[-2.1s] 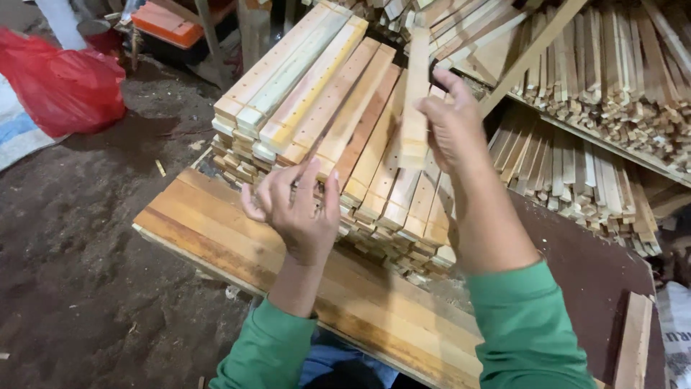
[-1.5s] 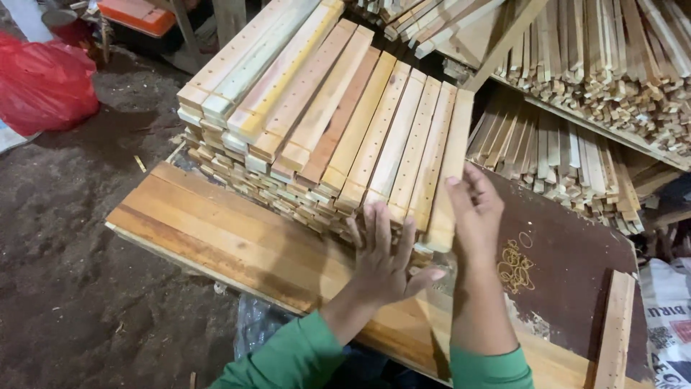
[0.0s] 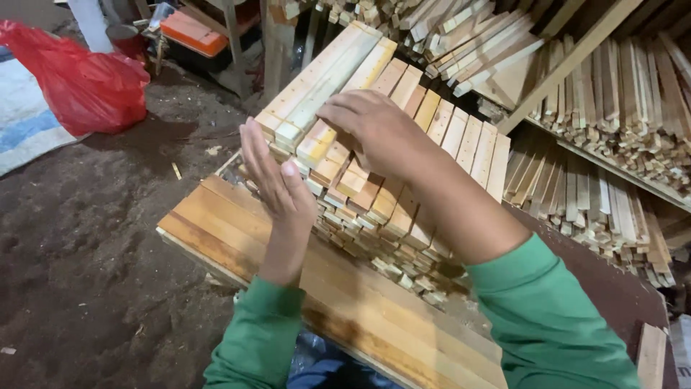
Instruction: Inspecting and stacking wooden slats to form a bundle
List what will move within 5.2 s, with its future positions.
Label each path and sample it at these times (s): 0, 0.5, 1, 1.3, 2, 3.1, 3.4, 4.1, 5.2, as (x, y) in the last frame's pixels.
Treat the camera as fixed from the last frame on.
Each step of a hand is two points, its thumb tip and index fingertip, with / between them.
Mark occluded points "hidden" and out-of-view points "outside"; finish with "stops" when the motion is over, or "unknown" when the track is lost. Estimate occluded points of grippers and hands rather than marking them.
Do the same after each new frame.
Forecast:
yellow-streaked slat bundle: (350, 95) (378, 100) (398, 146) (389, 139) stops
pair of pink and pale green slat bundles: (320, 83) (320, 83) (320, 83) (320, 83) (320, 83) (320, 83) (318, 85) (440, 124) (427, 159)
left hand: (280, 164)/(254, 123) (368, 224)/(309, 177) (392, 233)/(320, 181) (375, 214)/(320, 191) (397, 215)/(347, 183) (258, 175)/(233, 145) (238, 163)/(236, 132) (338, 218)/(292, 170) (397, 239)/(386, 206)
right hand: (352, 139)/(325, 115) (364, 129)/(347, 121) (388, 183)/(373, 172) (424, 97)/(423, 69) (414, 80)/(422, 68) (358, 84)/(317, 35) (353, 97)/(298, 73) (438, 139)/(414, 111) (418, 161)/(435, 134)

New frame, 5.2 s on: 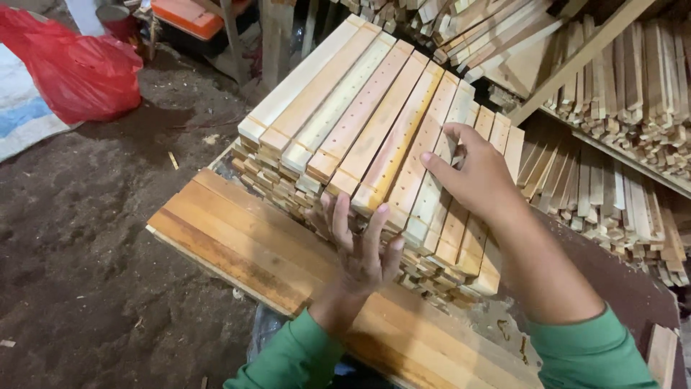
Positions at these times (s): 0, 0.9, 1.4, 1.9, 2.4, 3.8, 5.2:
left hand: (400, 247)/(388, 210) (428, 241)/(379, 195) (426, 238)/(383, 187) (303, 176)/(257, 143) (222, 180)/(203, 160) (285, 89)/(300, 88) (302, 262)/(288, 237)
right hand: (424, 159)/(444, 129) (461, 119)/(467, 99) (450, 78)/(457, 67) (444, 87)/(451, 69) (388, 167)/(392, 96) (255, 202)/(258, 171) (523, 370)/(495, 344)

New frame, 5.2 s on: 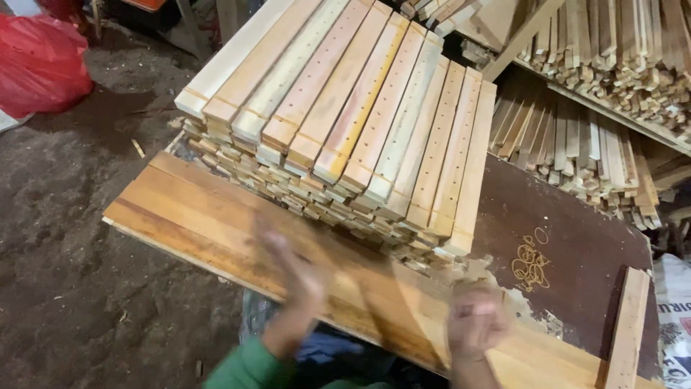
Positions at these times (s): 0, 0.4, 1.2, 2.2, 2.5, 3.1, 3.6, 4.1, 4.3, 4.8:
pinkish drilled wooden slat: (629, 330) (629, 330) (629, 330) (629, 330) (629, 330) (631, 329) (550, 263) (492, 260) (483, 256) (477, 255)
tan drilled wooden slat: hidden hidden hidden hidden hidden hidden (662, 330) (662, 330) (646, 329) (622, 299)
left hand: (273, 242)/(258, 218) (443, 266)/(400, 233) (446, 256)/(403, 227) (532, 334)/(535, 330) (549, 306)/(546, 304) (526, 286)/(525, 286) (539, 291)/(515, 259) (510, 240)/(511, 250) (491, 233)/(503, 247) (486, 236)/(493, 245)
right hand: (501, 325)/(474, 303) (541, 84)/(501, 80) (533, 96)/(478, 91) (520, 239)/(494, 218) (605, 329)/(634, 333) (604, 363)/(614, 373) (539, 336)/(546, 333) (602, 340)/(653, 353) (608, 353)/(628, 366) (590, 334)/(601, 332)

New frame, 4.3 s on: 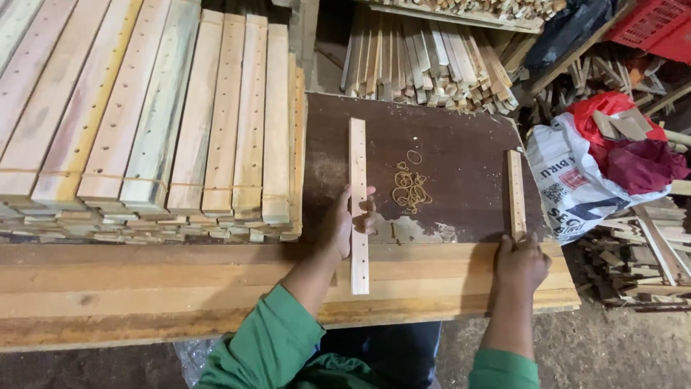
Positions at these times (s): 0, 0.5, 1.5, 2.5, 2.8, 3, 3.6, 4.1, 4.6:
pinkish drilled wooden slat: (358, 205) (359, 205) (355, 199) (359, 198) (362, 197) (362, 198) (357, 219) (363, 225) (358, 232)
tan drilled wooden slat: (517, 207) (469, 197) (367, 198) (365, 199) (368, 197) (369, 199) (364, 220) (369, 224) (364, 232)
left hand: (350, 183)/(373, 189) (355, 186)/(370, 189) (358, 179)/(366, 183) (365, 182)/(370, 187) (369, 184)/(372, 185) (369, 187)/(372, 189) (367, 188)/(369, 192) (377, 192)/(377, 199) (371, 191)/(373, 203)
right hand: (502, 239)/(519, 243) (465, 237)/(474, 230) (390, 246)/(386, 237) (364, 268)/(382, 240) (364, 259)/(381, 236) (360, 259)/(376, 237) (364, 247)/(376, 260) (385, 134)/(369, 131) (390, 139)/(392, 137)

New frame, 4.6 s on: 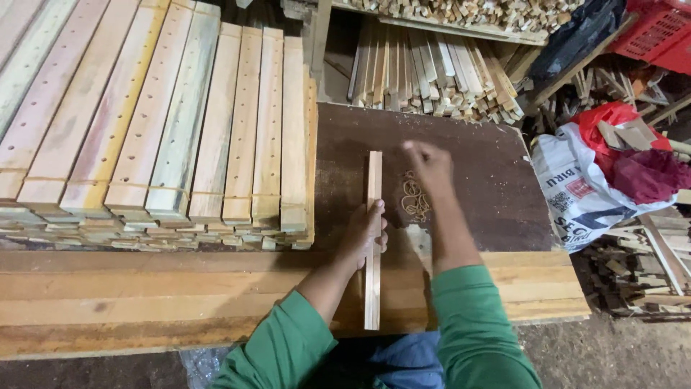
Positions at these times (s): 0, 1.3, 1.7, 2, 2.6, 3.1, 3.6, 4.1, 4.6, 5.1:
pinkish drilled wooden slat: (370, 240) (381, 247) (379, 255) (372, 281) (371, 275) (371, 275) (369, 280) (407, 239) (394, 234) (369, 253)
tan drilled wooden slat: (378, 240) (389, 249) (388, 257) (379, 282) (378, 275) (378, 276) (376, 281) (411, 244) (400, 229) (377, 253)
yellow rubber band: hidden (421, 161) (416, 168) (411, 174) (403, 185) (389, 193) (386, 195) (415, 240) (450, 294) (381, 333)
left hand: (384, 199)/(385, 211) (400, 207)/(408, 223) (401, 207)/(410, 223) (410, 212)/(404, 226) (395, 201)/(397, 206) (400, 208)/(399, 213) (400, 208)/(398, 216) (408, 211)/(421, 233) (364, 193)/(378, 191) (359, 183)/(379, 202)
right hand: (403, 148)/(405, 146) (425, 155)/(418, 159) (415, 159)/(410, 168) (386, 181)/(380, 181) (448, 186)/(445, 202) (392, 181)/(396, 176) (388, 181)/(384, 180) (473, 188)/(474, 188) (456, 287)/(447, 277) (433, 204)/(442, 211)

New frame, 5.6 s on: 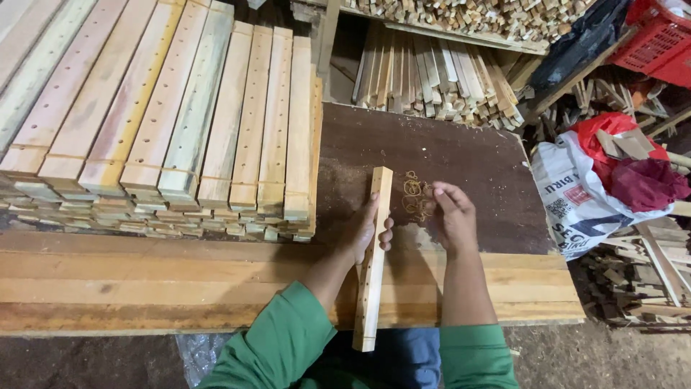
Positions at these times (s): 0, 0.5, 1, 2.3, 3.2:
yellow rubber band: (365, 336) (349, 343) (363, 339) (364, 337) (376, 327)
yellow rubber band: (433, 194) (398, 182) (389, 183) (386, 180) (373, 169)
left hand: (379, 189)/(390, 210) (392, 198)/(399, 221) (382, 192)/(392, 208) (384, 192)/(394, 209) (375, 186)/(384, 202)
right hand: (437, 194)/(435, 186) (396, 180)/(398, 170) (396, 190)/(396, 199) (385, 176)/(381, 171) (379, 259)/(380, 245)

